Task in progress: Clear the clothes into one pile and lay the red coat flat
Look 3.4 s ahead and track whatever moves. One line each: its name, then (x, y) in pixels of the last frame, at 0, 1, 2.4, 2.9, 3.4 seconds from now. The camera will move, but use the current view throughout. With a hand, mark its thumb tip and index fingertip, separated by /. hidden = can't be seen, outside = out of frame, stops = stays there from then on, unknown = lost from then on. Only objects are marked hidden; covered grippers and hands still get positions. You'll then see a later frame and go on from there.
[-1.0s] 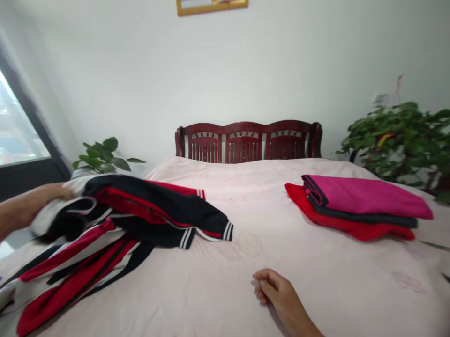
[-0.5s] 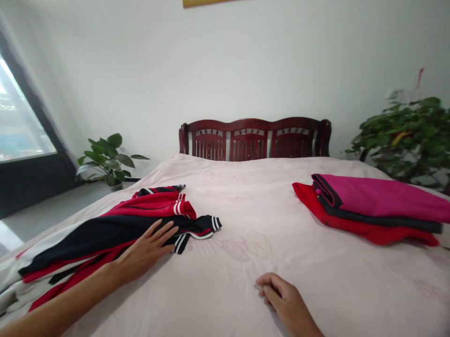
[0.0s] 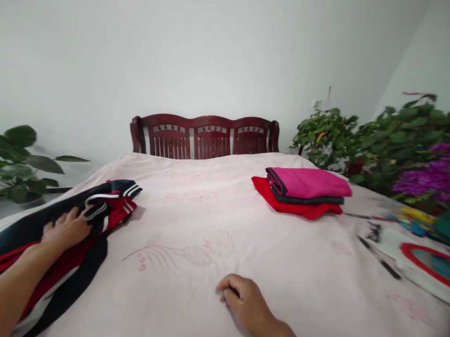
navy, red and white track jacket: outside (17, 263) stops
magenta and black jacket: (308, 183) (312, 181) (250, 261) (220, 296) (255, 187)
right hand: (227, 293)/(218, 293) (295, 193)/(295, 184) (249, 224)/(246, 222) (246, 244)/(251, 228) (312, 129)/(309, 123)

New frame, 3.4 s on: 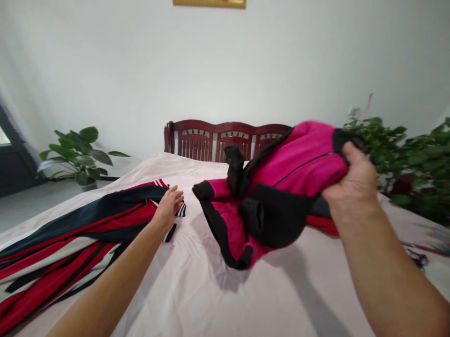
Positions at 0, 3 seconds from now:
magenta and black jacket: (274, 192) (88, 217)
dark navy jacket with teal panels: (320, 207) (330, 201)
left hand: (180, 192)/(180, 186) (198, 249)/(199, 235)
right hand: (333, 144)/(330, 139) (314, 221)/(313, 210)

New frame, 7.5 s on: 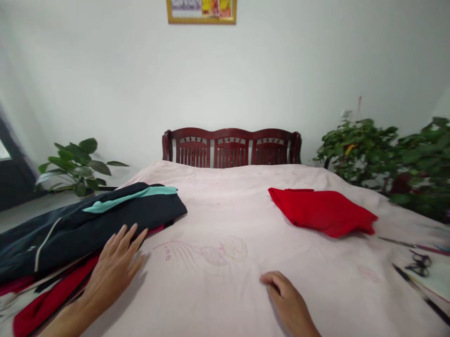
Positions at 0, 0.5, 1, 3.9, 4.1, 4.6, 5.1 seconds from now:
red coat: (323, 211) (323, 211) (321, 206) (103, 227) (111, 232) (95, 245) (95, 245)
left hand: (145, 255)/(148, 234) (159, 240)/(159, 228) (187, 252)/(189, 240) (45, 235)/(32, 216) (57, 254)/(42, 237) (162, 272)/(168, 254) (165, 272)/(167, 256)
right hand: (271, 286)/(263, 282) (305, 249)/(309, 246) (329, 211)/(345, 209) (186, 217)/(186, 220) (209, 258)/(204, 250) (263, 275)/(265, 258) (278, 271)/(281, 258)

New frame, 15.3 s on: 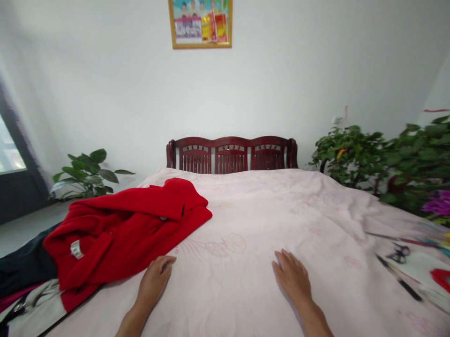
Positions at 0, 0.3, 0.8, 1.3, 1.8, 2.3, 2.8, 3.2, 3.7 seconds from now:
left hand: (169, 265)/(174, 260) (169, 265)/(174, 260) (169, 265)/(174, 260) (169, 265)/(174, 260) (169, 265)/(174, 260) (169, 265)/(174, 260) (169, 265)/(174, 260) (164, 258)/(169, 252) (108, 231)/(65, 243)

